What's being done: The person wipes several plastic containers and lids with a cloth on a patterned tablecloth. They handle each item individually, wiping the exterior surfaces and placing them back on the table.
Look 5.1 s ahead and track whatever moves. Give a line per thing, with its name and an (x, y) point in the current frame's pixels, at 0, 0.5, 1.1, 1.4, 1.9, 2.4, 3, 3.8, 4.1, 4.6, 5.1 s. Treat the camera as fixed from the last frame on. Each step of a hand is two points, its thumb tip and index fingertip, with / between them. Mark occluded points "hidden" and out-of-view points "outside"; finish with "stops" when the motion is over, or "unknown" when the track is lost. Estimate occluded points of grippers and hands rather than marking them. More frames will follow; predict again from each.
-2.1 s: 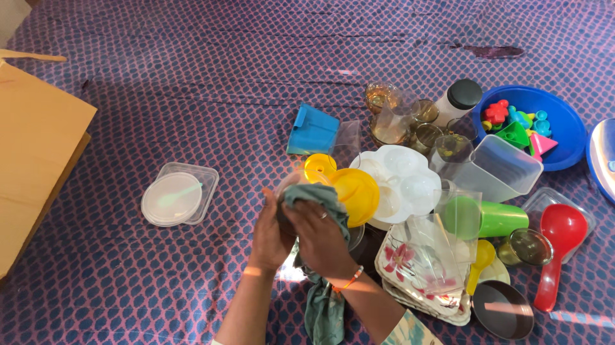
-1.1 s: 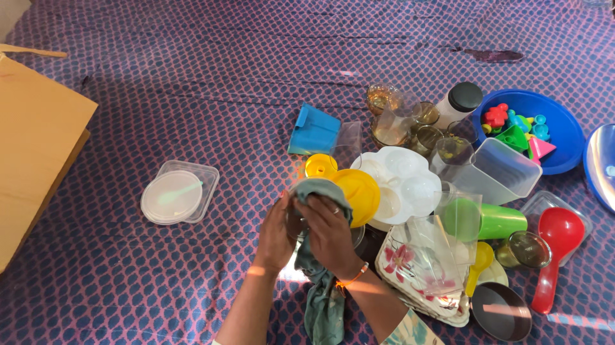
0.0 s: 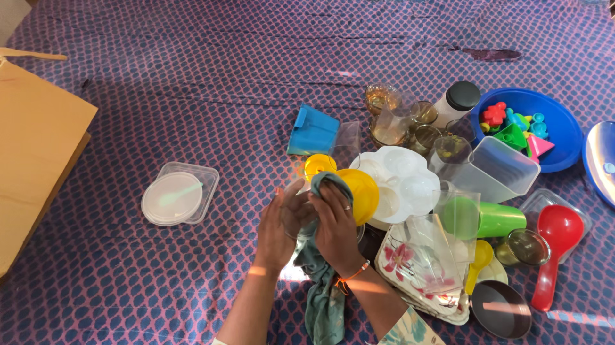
grey-green cloth: (315, 257) (322, 242) (320, 248) (321, 248) (321, 247) (322, 246) (322, 245) (320, 245) (315, 258) (322, 249) (317, 252)
small round clear plastic lid: (302, 208) (291, 203) (273, 193) (285, 195) (286, 197) (287, 196) (285, 196) (301, 207) (305, 208) (286, 197) (291, 202)
left hand: (275, 192)/(304, 182) (265, 193)/(292, 183) (234, 190)/(265, 169) (249, 191)/(279, 175) (249, 192)/(278, 173) (250, 192)/(277, 173) (249, 193)/(278, 176) (274, 198)/(294, 195) (284, 201)/(306, 190) (251, 191)/(281, 177) (257, 195)/(284, 180)
right hand: (321, 210)/(312, 193) (283, 237)/(277, 213) (301, 231)/(289, 203) (286, 244)/(273, 224) (298, 231)/(283, 209) (298, 229)/(286, 206) (291, 237)/(280, 215) (294, 234)/(285, 214) (314, 216)/(308, 190) (285, 244)/(271, 217) (282, 229)/(304, 185)

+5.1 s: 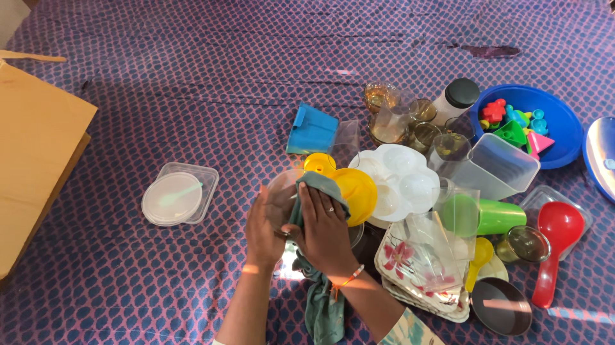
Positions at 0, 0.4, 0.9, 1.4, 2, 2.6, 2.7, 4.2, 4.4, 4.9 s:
grey-green cloth: (318, 251) (322, 251) (321, 255) (321, 247) (323, 246) (314, 258) (314, 262) (319, 266) (317, 266) (315, 262)
small round clear plastic lid: (292, 201) (266, 190) (301, 198) (307, 202) (296, 197) (245, 184) (209, 178) (171, 199) stops
larger round clear plastic lid: hidden hidden hidden hidden hidden hidden hidden hidden (301, 207) (288, 190)
left hand: (258, 194)/(285, 179) (225, 187)/(255, 168) (267, 192)/(281, 184) (286, 198)/(305, 191) (267, 192)/(296, 180) (255, 198)/(247, 176) (235, 200)/(228, 175) (305, 215)/(304, 201) (304, 216)/(301, 197) (275, 200)/(278, 192)
right hand: (283, 228)/(304, 184) (287, 238)/(276, 211) (329, 203)/(330, 181) (302, 229)/(298, 198) (291, 229)/(285, 203) (292, 233)/(290, 215) (278, 244)/(276, 230) (320, 204)/(329, 209) stops

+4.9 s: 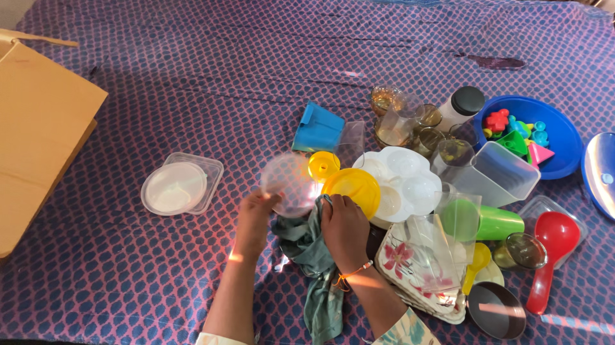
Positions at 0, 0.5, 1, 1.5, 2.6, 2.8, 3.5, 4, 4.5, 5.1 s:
larger round clear plastic lid: (291, 185) (305, 185) (315, 196) (315, 203) (316, 207) (319, 206) (318, 206) (303, 188) (301, 185) (314, 195)
left hand: (277, 194)/(281, 186) (285, 196)/(291, 185) (282, 192)/(303, 181) (286, 194)/(306, 186) (295, 200)/(309, 189) (291, 197)/(309, 188) (293, 199)/(311, 191) (271, 188)/(295, 170) (263, 185)/(285, 168) (280, 190)/(300, 180)
right hand: (322, 200)/(333, 205) (319, 204)/(329, 205) (298, 227)/(297, 206) (302, 223)/(298, 205) (329, 200)/(332, 184) (314, 212)/(313, 192) (305, 218)/(301, 200) (326, 197)/(333, 183) (303, 221)/(300, 208) (302, 221)/(297, 205)

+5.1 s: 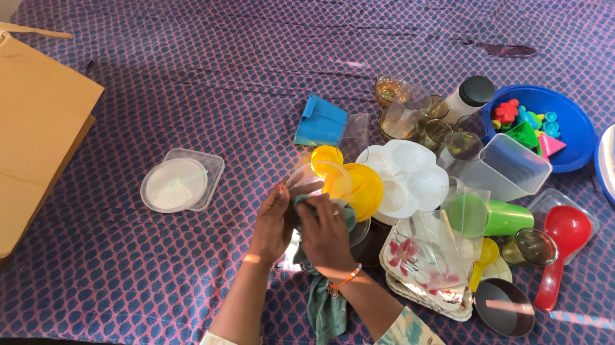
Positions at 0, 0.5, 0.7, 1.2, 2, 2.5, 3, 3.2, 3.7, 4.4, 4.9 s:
larger round clear plastic lid: (317, 192) (325, 196) (324, 197) (330, 199) (296, 175) (298, 179) (318, 188) (315, 189) (320, 196) stops
left hand: (281, 187)/(302, 176) (290, 191)/(310, 180) (295, 194)/(314, 181) (299, 194)/(316, 184) (256, 181)/(279, 163) (275, 185)/(278, 170) (302, 204)/(309, 191) (305, 214)/(305, 184) (310, 222)/(311, 182) stops
right hand: (305, 219)/(300, 203) (305, 219)/(302, 203) (334, 193)/(339, 184) (322, 206)/(321, 188) (312, 210)/(314, 197) (323, 199)/(323, 192) (333, 189)/(347, 181) (303, 213)/(301, 199) (330, 195)/(330, 183) (308, 219)/(300, 201) (336, 196)/(335, 180)

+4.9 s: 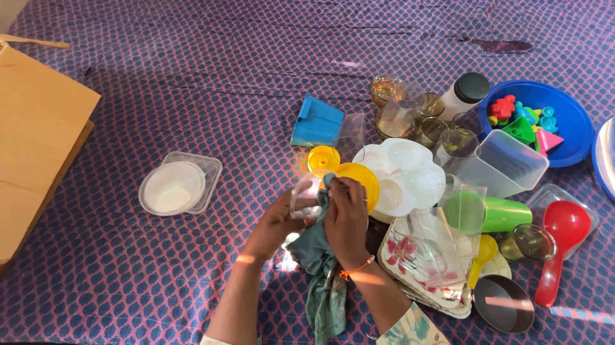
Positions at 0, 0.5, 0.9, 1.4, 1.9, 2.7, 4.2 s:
larger round clear plastic lid: (317, 198) (309, 193) (304, 186) (300, 181) (306, 194) (299, 183) (308, 182)
left hand: (307, 219)/(307, 185) (281, 192)/(293, 180) (275, 186)/(289, 173) (270, 186)/(281, 172) (281, 191)/(296, 178) (272, 189)/(285, 172) (284, 192)/(296, 178)
right hand: (333, 196)/(331, 180) (317, 207)/(312, 192) (297, 226)/(288, 210) (303, 219)/(296, 202) (339, 192)/(339, 181) (323, 199)/(325, 189) (320, 208)/(316, 197)

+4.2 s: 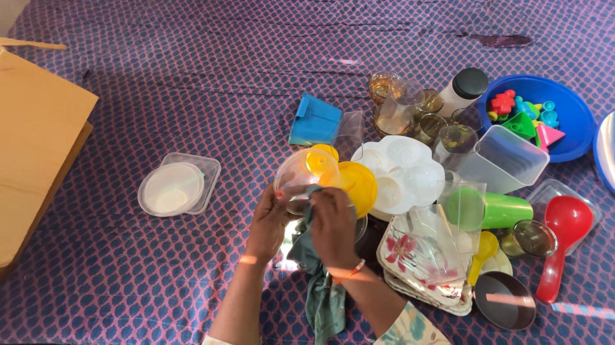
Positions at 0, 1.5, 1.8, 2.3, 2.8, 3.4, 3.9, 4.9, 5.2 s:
grey-green cloth: (316, 259) (317, 257) (317, 258) (319, 259) (320, 260) (317, 260) (317, 260) (332, 253) (320, 279)
larger round clear plastic lid: (307, 181) (287, 186) (297, 194) (289, 190) (306, 203) (280, 188) (204, 190) (169, 191) (169, 191)
left hand: (282, 192)/(294, 178) (265, 187)/(275, 167) (274, 188)/(291, 170) (248, 185)/(283, 173) (272, 190)/(303, 188) (244, 188)/(276, 173) (173, 207)/(181, 199) (309, 202)/(302, 190) (315, 204)/(310, 198)
right hand: (318, 207)/(314, 196) (287, 229)/(280, 211) (329, 201)/(322, 183) (298, 226)/(285, 207) (292, 227)/(285, 210) (304, 221)/(302, 202) (286, 232)/(277, 225) (335, 214)/(327, 212) (307, 291)/(300, 299)

